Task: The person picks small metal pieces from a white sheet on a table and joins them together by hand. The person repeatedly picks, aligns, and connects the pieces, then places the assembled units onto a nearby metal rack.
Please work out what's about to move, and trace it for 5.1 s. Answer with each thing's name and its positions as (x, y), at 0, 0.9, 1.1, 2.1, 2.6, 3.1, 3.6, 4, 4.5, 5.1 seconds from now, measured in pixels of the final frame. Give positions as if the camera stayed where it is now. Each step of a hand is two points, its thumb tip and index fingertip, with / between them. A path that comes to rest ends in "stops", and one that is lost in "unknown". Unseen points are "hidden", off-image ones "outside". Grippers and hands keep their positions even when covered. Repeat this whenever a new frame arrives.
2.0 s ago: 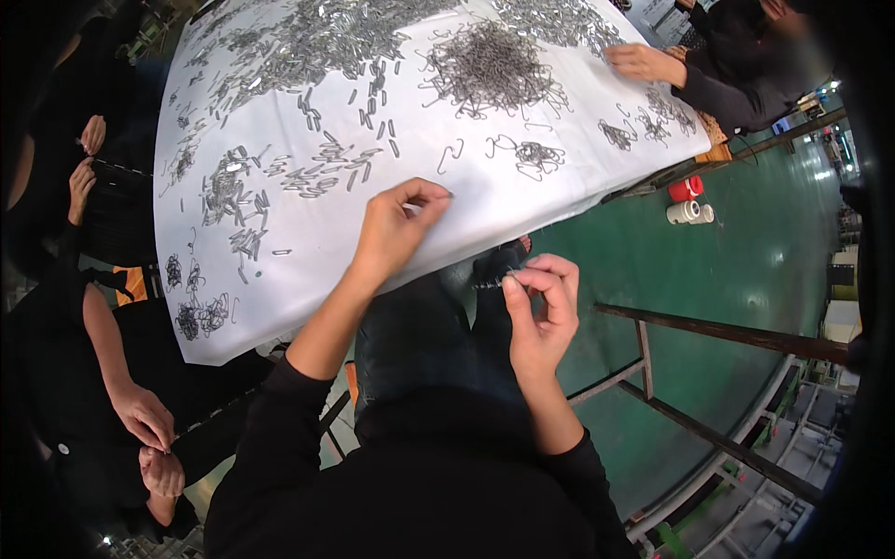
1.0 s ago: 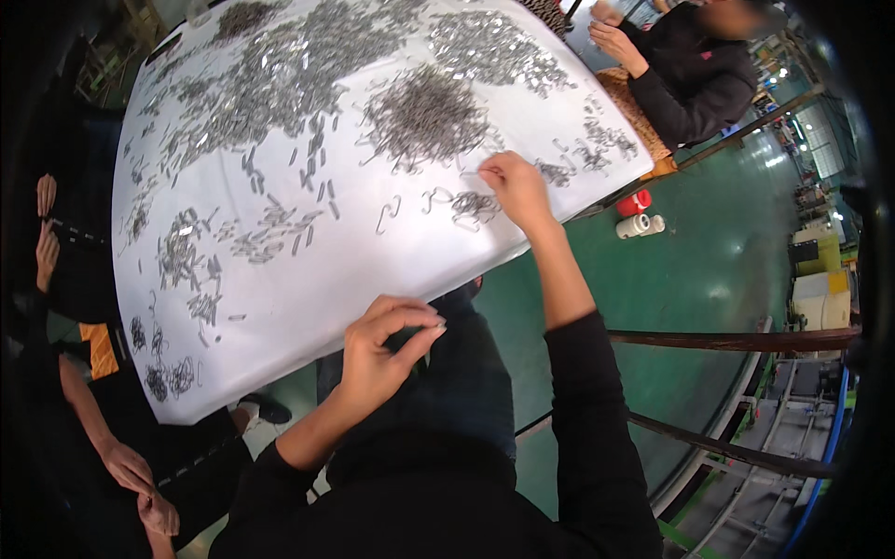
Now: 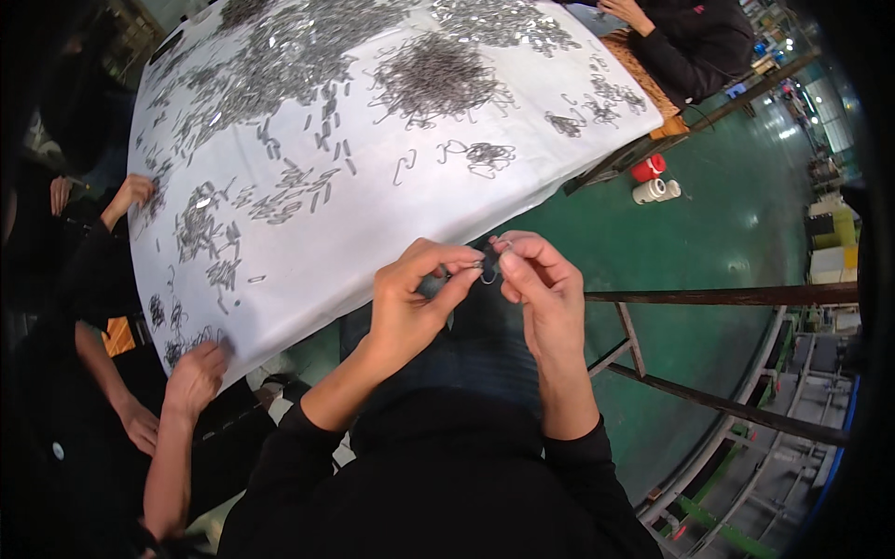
long chain of metal links and hooks: (459, 274) (455, 270) (452, 274) (446, 283) (431, 273) (446, 273) (449, 279) (451, 273) (477, 243) (453, 260)
wire S-hook: hidden hidden hidden (503, 110) (486, 169) (476, 262) hidden hidden hidden hidden
left hand: (470, 275)/(473, 257) (336, 198)/(329, 194) (372, 204)/(366, 199) (457, 273)/(458, 258) (452, 275)/(450, 260) (460, 277)/(459, 262) (320, 205)/(318, 198) (374, 208)/(373, 203) (468, 250)/(471, 234) (473, 259)/(474, 242)
right hand: (506, 257)/(501, 251) (490, 266)/(500, 260) (470, 272)/(481, 265) (509, 117)/(512, 118) (489, 163)/(490, 159) (483, 264)/(488, 259) (479, 275)/(491, 269) (464, 278)/(477, 270) (471, 263)/(481, 257) (507, 103)/(510, 101)

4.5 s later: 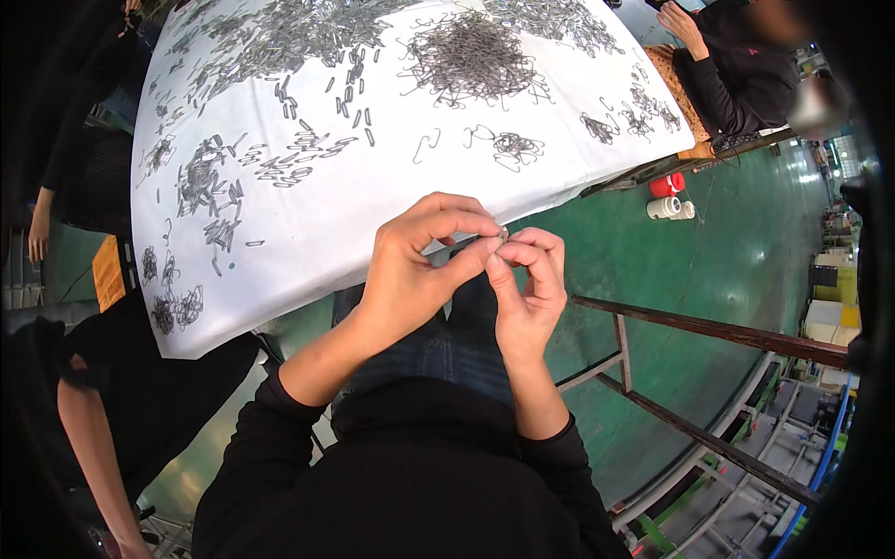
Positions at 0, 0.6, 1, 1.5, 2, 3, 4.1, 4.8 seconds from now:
long chain of metal links and hooks: (495, 240) (466, 255) (466, 249) (473, 253) (470, 258) (504, 237) (470, 234) (490, 248)
wire S-hook: hidden (537, 91) (540, 123) (514, 241) hidden hidden hidden hidden
left hand: (485, 247)/(491, 230) (487, 256)/(492, 239) (483, 254)/(486, 237) (490, 258)/(491, 242) (378, 150)/(370, 148) (498, 221)/(501, 209) (490, 239)/(495, 223) (499, 254)/(503, 236)
right hand: (485, 259)/(496, 255) (542, 96)/(546, 94) (541, 116)/(534, 124) (527, 235)/(518, 227) (522, 250)/(529, 242) (503, 239)/(512, 236) (551, 118)/(546, 123) (536, 240)/(539, 232)

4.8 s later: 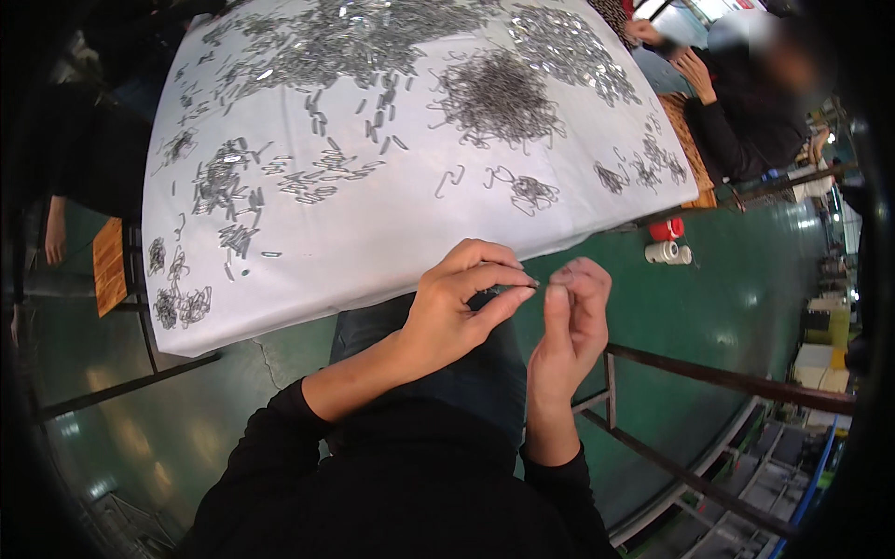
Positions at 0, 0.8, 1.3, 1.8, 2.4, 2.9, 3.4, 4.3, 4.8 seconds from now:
long chain of metal links and hooks: (506, 289) (500, 280) (498, 280) (503, 277) (483, 312) (465, 311) (469, 316) (499, 303) (494, 303)
left hand: (513, 294)/(519, 278) (415, 148)/(416, 144) (494, 259)/(493, 249) (497, 274)/(498, 264) (512, 319)/(518, 307) (501, 318)/(505, 303) (502, 323)/(506, 309) (487, 290)/(492, 283) (477, 296)/(482, 289)
right hand: (549, 286)/(553, 279) (497, 287)/(504, 283) (501, 290)/(510, 285) (501, 288)/(515, 279) (569, 153)/(568, 151) (559, 143)/(558, 145) (557, 124)/(555, 125) (519, 146)/(522, 150) (520, 156)/(522, 157)

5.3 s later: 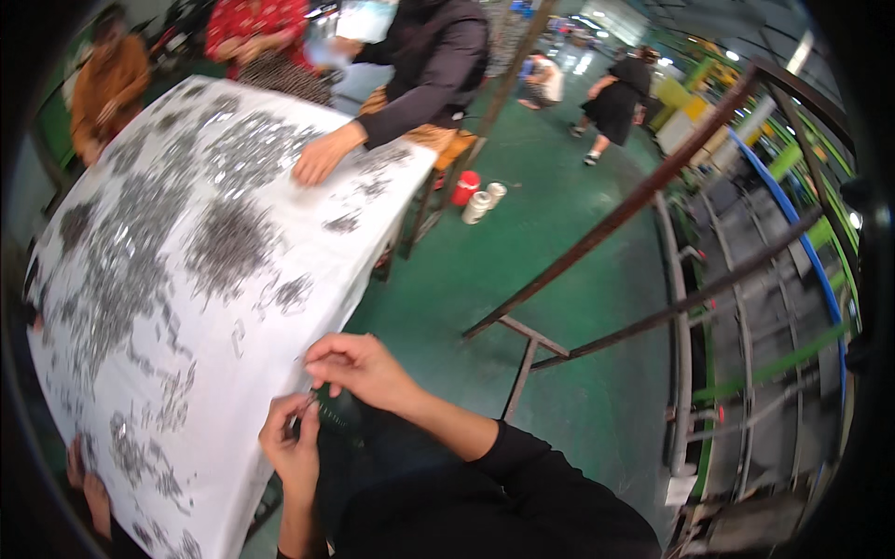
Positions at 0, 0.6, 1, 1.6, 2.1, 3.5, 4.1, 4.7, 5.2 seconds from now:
long chain of metal links and hooks: (329, 412) (312, 403) (312, 405) (319, 412) (317, 411) (287, 430) (299, 407) (337, 360) (567, 289)
wire S-hook: hidden hidden hidden hidden hidden (240, 345) (320, 383) hidden hidden
left hand: (313, 407)/(308, 398) (322, 398)/(301, 379) (229, 376)/(220, 368) (193, 364)/(190, 358) (195, 360)/(190, 349) (297, 418)/(285, 418) (313, 398)/(291, 392) (356, 350)/(335, 337) (380, 322)/(371, 284)
right hand: (311, 368)/(305, 364) (329, 383)/(327, 378) (337, 384)/(340, 377) (328, 403)/(333, 397) (322, 400)/(326, 394) (241, 351)/(248, 348) (323, 382)/(321, 378) (370, 332)/(370, 328) (686, 221)/(678, 209)

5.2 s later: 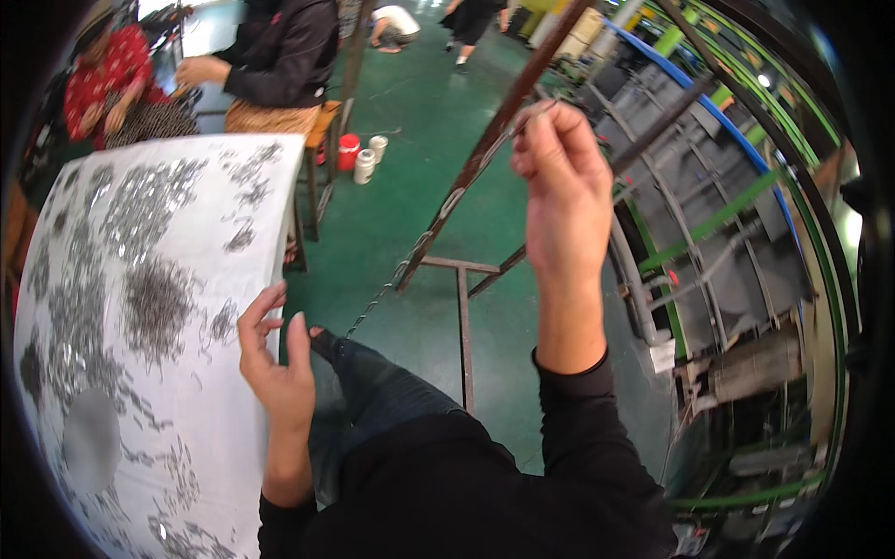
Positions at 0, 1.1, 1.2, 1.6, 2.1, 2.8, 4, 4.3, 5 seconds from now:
long chain of metal links and hooks: (434, 226) (699, 239) (701, 239) (696, 239) (703, 237) (665, 261) (700, 241) (700, 241) hidden
left hand: (296, 318)/(273, 289) (287, 319)/(284, 296) (289, 320)/(286, 298) (293, 320)/(290, 300) (279, 340)/(274, 321) (288, 356)/(282, 342) (319, 370)/(316, 356) (366, 379)/(361, 357) (265, 400)/(254, 399)
right hand: (533, 124)/(524, 115) (791, 154)/(791, 154) (796, 154)/(796, 154) (797, 147)/(795, 159) (794, 171)/(790, 174) (579, 305)/(582, 308) (549, 297)/(539, 305) (372, 379)/(375, 388) (289, 398)/(295, 395)

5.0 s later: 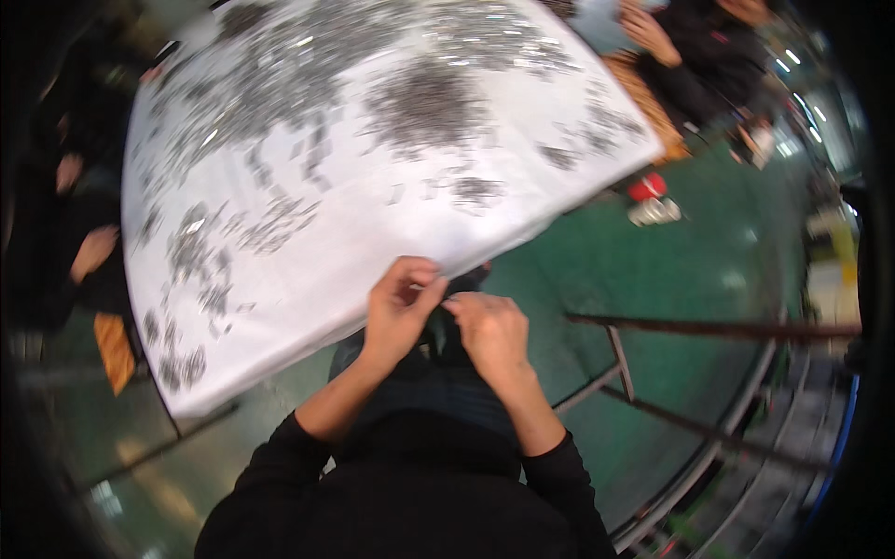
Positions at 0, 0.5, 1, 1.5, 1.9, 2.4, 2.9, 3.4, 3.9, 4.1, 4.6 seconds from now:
short chain of metal links and hooks: hidden (433, 275) (404, 270) (406, 246) (409, 228) (374, 215) (370, 227) (380, 221) (415, 220) (404, 225) (369, 226)
left hand: (436, 284)/(429, 271) (332, 186)/(323, 185) (340, 201)/(341, 189) (388, 212)/(391, 210) (395, 210)/(397, 207) (366, 200)/(367, 197) (361, 215)/(360, 208) (375, 228)/(364, 200) (313, 213)/(305, 199) (320, 217)/(316, 207) (356, 204)/(353, 195)
right hand: (453, 307)/(458, 311) (432, 286)/(428, 291) (403, 282)/(400, 294) (405, 263)/(400, 275) (408, 249)/(404, 262) (481, 168)/(483, 165) (477, 152)/(480, 152) (388, 218)/(390, 211) (423, 219)/(429, 209) (413, 226)/(420, 217) (375, 232)/(380, 223)

